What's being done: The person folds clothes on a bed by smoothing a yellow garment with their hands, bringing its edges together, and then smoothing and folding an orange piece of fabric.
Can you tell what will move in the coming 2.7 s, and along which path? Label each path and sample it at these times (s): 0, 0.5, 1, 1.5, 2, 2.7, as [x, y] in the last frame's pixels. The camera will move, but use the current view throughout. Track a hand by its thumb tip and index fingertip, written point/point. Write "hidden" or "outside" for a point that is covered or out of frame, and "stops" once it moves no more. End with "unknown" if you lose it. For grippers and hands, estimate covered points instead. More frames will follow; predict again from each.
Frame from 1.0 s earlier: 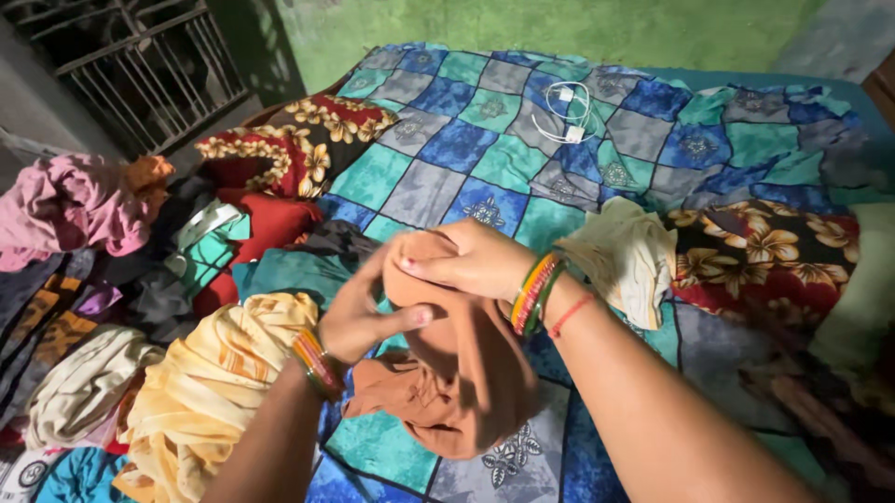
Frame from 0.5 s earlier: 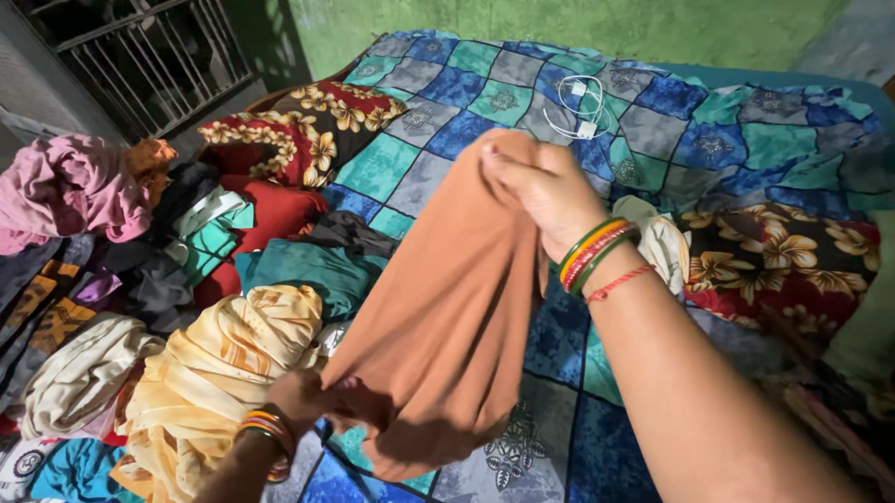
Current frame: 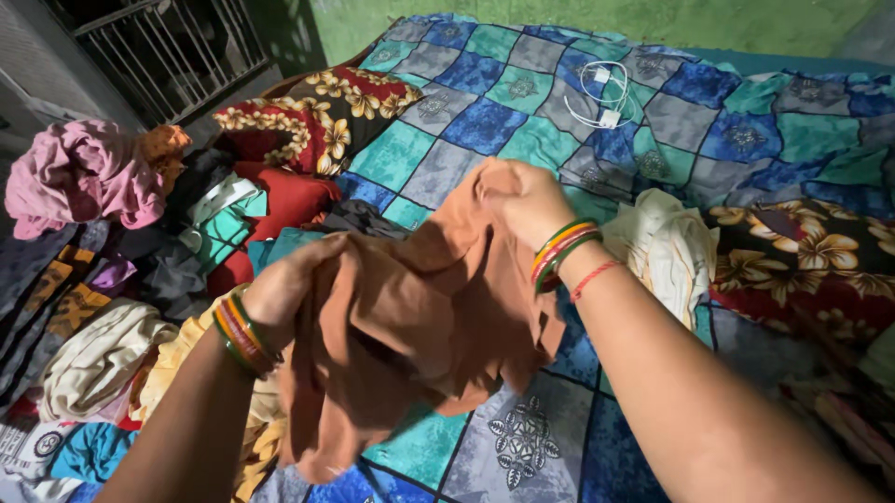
rust-orange fabric garment: [413, 324] [367, 359] [341, 352] [204, 267] [374, 379] [392, 374]
left hand: [346, 235]/[376, 248] [342, 289]/[366, 291] [170, 353]/[166, 340] outside outside/[356, 500] [472, 465]/[440, 419]
right hand: [485, 196]/[483, 176] [413, 354]/[382, 324] [434, 264]/[433, 237] [454, 139]/[448, 101] [485, 343]/[458, 339] [449, 415]/[435, 379]

